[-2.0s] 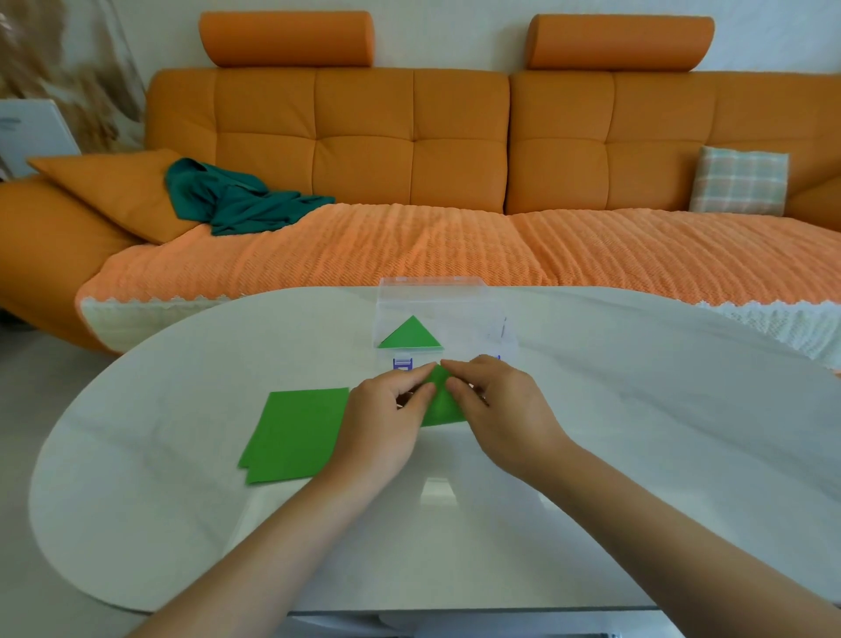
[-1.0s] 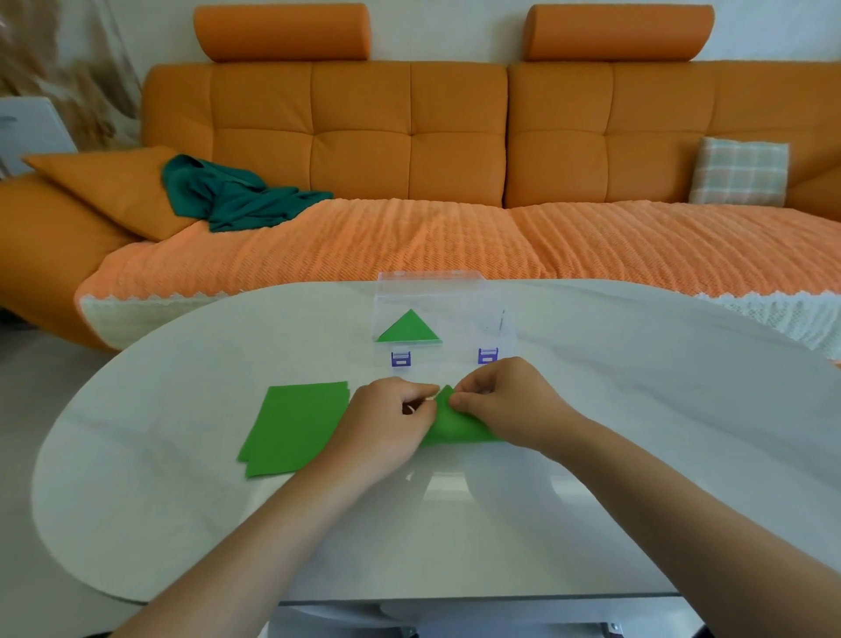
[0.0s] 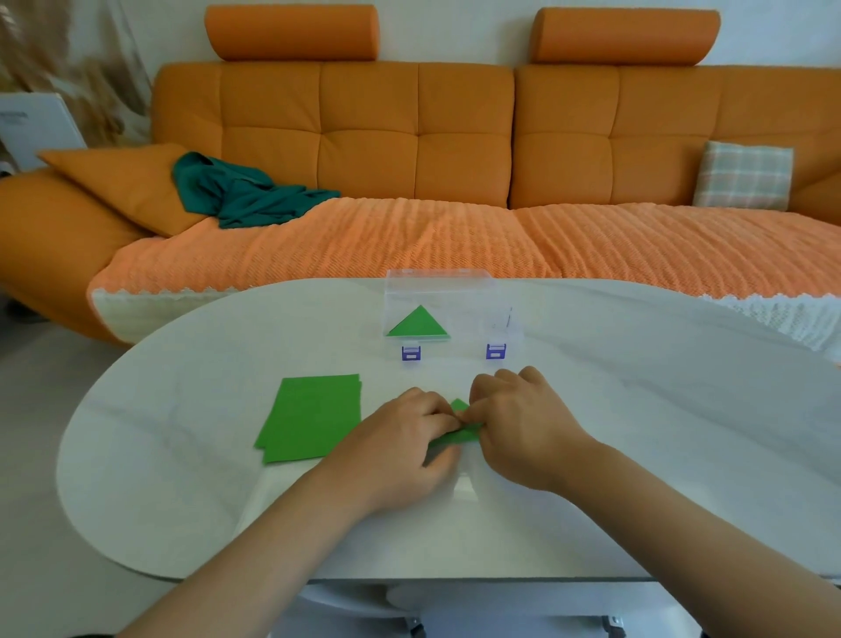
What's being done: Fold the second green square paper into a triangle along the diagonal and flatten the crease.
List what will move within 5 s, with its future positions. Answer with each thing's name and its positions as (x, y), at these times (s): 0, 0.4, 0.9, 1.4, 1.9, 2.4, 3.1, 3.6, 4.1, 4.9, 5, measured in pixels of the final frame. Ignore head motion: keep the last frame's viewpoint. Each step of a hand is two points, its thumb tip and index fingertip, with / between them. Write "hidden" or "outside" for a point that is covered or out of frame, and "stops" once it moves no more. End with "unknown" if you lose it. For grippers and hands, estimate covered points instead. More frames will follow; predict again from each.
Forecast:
green origami paper: (457, 425) (460, 421) (461, 423) (461, 421) (457, 434) (455, 426) (466, 429) (476, 432) (465, 417) (473, 417) (474, 410)
left hand: (459, 444)/(470, 421) (476, 484)/(461, 439) (483, 502)/(473, 445) (484, 497)/(474, 446) (435, 482)/(407, 462) (480, 482)/(478, 432) (494, 491)/(486, 438) (474, 451)/(481, 439) (464, 432)/(464, 425) (459, 410)/(465, 412) (452, 402)/(455, 405)
right hand: (493, 419)/(458, 421) (489, 423)/(453, 417) (489, 438)/(459, 419) (495, 467)/(479, 457) (505, 466)/(483, 463) (489, 473)/(470, 462) (538, 457)/(508, 433) (519, 442)/(498, 415) (492, 420)/(491, 431) (487, 408)/(486, 415) (496, 399)/(496, 407)

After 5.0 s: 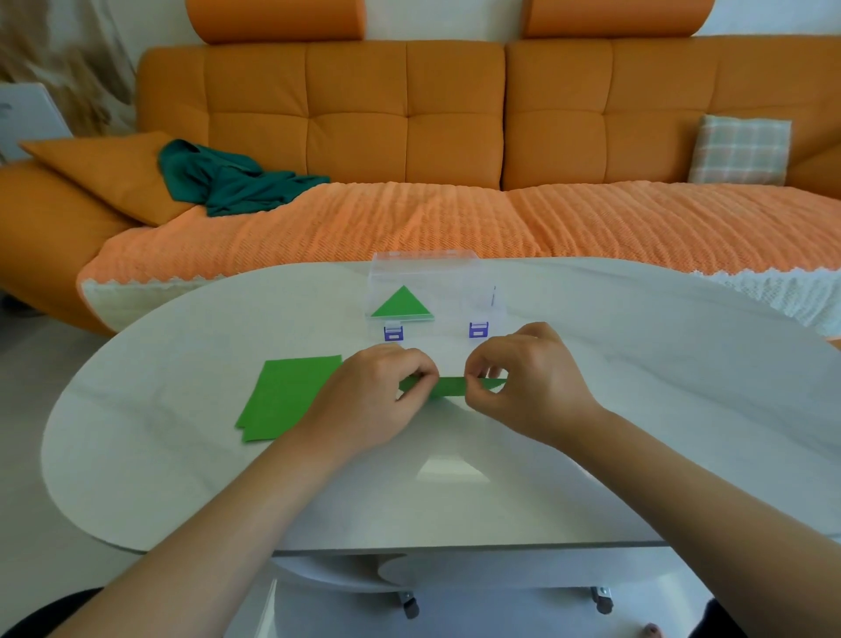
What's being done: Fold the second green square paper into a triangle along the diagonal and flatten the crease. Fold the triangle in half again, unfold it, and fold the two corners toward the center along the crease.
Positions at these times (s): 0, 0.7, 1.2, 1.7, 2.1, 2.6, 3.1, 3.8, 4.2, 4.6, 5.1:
green origami paper: (451, 385) (444, 382) (433, 378) (425, 384) (408, 354) (408, 362) (417, 365) (432, 376) (439, 405) (436, 413) (447, 416)
left hand: (428, 378)/(432, 381) (433, 377)/(436, 375) (386, 376)/(388, 388) (410, 379)/(410, 363) (396, 353)/(405, 355) (394, 364)/(410, 356) (417, 382)/(429, 367) (409, 371)/(414, 340) (416, 394)/(421, 386) (417, 397)/(422, 395) (414, 419)/(447, 415)
right hand: (473, 375)/(472, 382) (454, 369)/(454, 376) (465, 363)/(463, 372) (448, 365)/(445, 374) (449, 362)/(437, 318) (425, 382)/(422, 377) (439, 366)/(439, 364) (446, 364)/(442, 371) (446, 386)/(447, 390) (440, 390)/(444, 389) (442, 395)/(437, 391)

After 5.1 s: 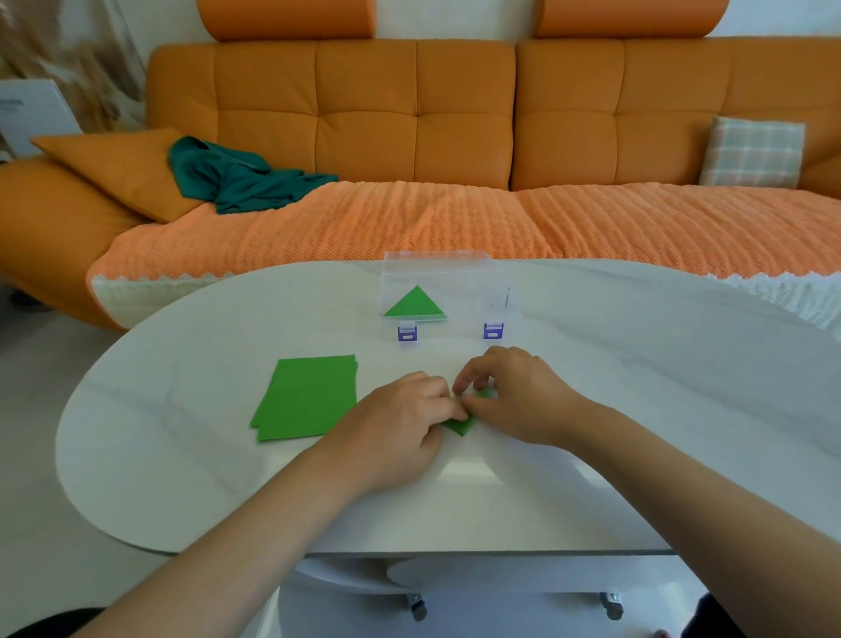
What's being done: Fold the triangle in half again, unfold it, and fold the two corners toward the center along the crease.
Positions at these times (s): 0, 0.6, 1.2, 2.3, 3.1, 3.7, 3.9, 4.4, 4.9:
green origami paper: (464, 418) (468, 405) (470, 408) (467, 409) (448, 413) (444, 397) (456, 377) (435, 399) (429, 389)
left hand: (431, 420)/(464, 418) (447, 450)/(470, 423) (452, 452)/(470, 419) (466, 467)/(471, 436) (455, 428)/(452, 407) (449, 418)/(456, 369) (455, 407)/(452, 383) (437, 373)/(440, 375) (428, 362)/(435, 367)
right hand: (459, 397)/(453, 393) (464, 412)/(458, 389) (493, 379)/(477, 379) (498, 379)/(477, 381) (463, 413)/(455, 385) (469, 401)/(462, 391) (477, 390)/(458, 375) (460, 367)/(459, 381) (466, 370)/(468, 383)

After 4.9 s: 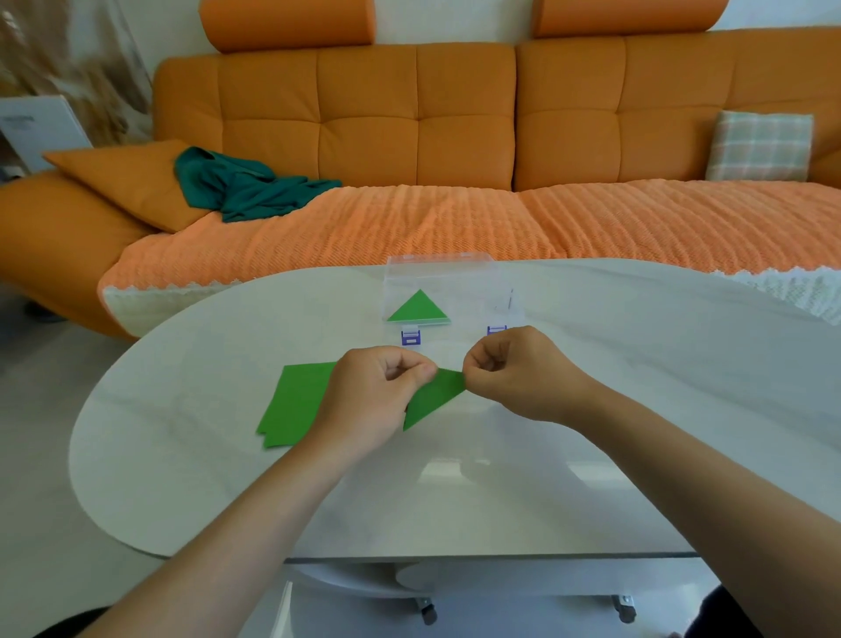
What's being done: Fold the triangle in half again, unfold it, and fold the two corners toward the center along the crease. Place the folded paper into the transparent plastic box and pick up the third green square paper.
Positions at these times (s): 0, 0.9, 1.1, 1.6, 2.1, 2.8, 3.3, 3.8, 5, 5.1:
green origami paper: (432, 393) (433, 408) (446, 384) (448, 398) (452, 389) (435, 355) (424, 295) (419, 308) stops
green origami paper: (301, 401) (301, 401) (301, 401) (301, 401) (301, 401) (301, 401) (301, 401) (301, 401) (191, 410) (198, 402)
left hand: (431, 367)/(438, 372) (417, 388)/(423, 400) (383, 368)/(396, 379) (436, 376)/(442, 391) (427, 388)/(427, 404) (416, 353)/(416, 365) (368, 314)/(363, 302) (386, 327)/(379, 318) (302, 399)/(312, 401) (300, 392)/(305, 396)
right hand: (469, 374)/(471, 387) (453, 377)/(453, 388) (474, 364)/(473, 375) (458, 372)/(456, 383) (456, 358)/(453, 367) (441, 341)/(437, 342) (434, 287)/(435, 286) (428, 308)/(434, 308) (330, 421)/(320, 392) (337, 405)/(330, 391)

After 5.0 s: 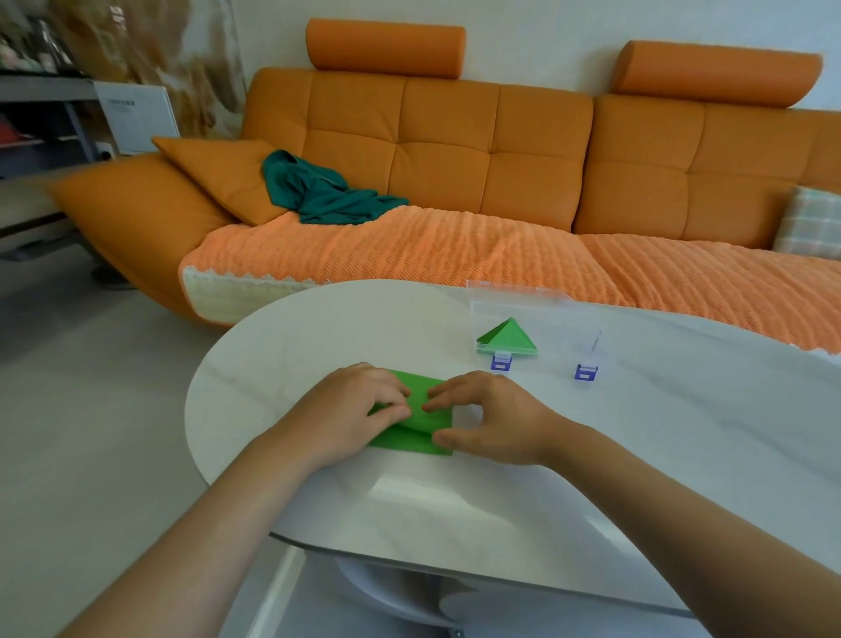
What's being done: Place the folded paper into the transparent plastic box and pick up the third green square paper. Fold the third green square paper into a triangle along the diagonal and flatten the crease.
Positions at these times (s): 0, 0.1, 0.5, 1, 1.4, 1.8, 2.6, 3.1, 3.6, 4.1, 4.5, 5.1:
green origami paper: (415, 406) (418, 400) (494, 406) (585, 440) (607, 444) (611, 435) (598, 416) (592, 411) (587, 404) (595, 403) (599, 404) (603, 419)
left hand: (410, 407)/(415, 410) (410, 400)/(411, 405) (465, 424)/(483, 416) (558, 462)/(555, 452) (581, 468)/(565, 461) (571, 448)/(561, 449) (525, 383)/(520, 375) (553, 401)/(553, 375) (541, 389)/(544, 370) (548, 385)/(549, 365) (552, 384)/(561, 366) (552, 398)/(564, 384)
right hand: (435, 433)/(423, 403) (441, 418)/(432, 404) (493, 428)/(485, 429) (546, 417)/(536, 396) (551, 423)/(546, 402) (561, 416)/(564, 401) (566, 422)/(570, 393) (562, 419)/(555, 393) (563, 395)/(545, 393) (569, 386)/(550, 387) (572, 382)/(544, 375) (566, 392)/(564, 406)

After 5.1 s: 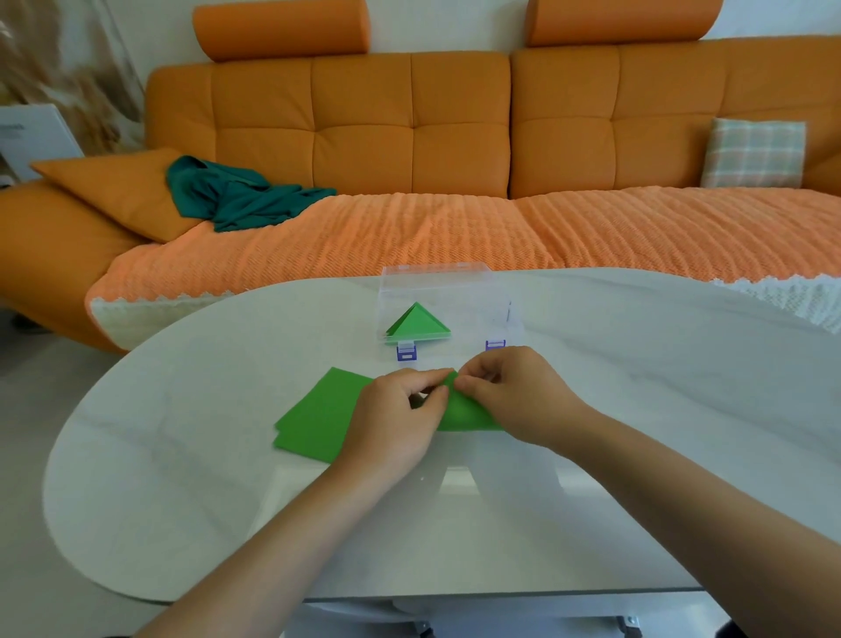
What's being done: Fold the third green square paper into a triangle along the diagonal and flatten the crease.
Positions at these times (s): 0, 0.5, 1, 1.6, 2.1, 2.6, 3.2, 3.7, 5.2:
green origami paper: (459, 409) (453, 432) (457, 434) (461, 439) (459, 439) (458, 435) (451, 450) (457, 443) (448, 437)
left hand: (442, 386)/(455, 368) (433, 422)/(451, 430) (437, 434)/(454, 434) (465, 491)/(453, 462) (485, 529)/(470, 455) (491, 531)/(477, 455) (438, 495)/(412, 469) (406, 474)/(390, 488) (442, 450)/(449, 426)
right hand: (457, 376)/(455, 392) (452, 403)/(456, 420) (452, 403)/(450, 394) (484, 425)/(450, 420) (485, 436)/(452, 412) (504, 494)/(483, 476) (493, 483)/(480, 471) (502, 479)/(486, 467) (467, 457)/(456, 432)

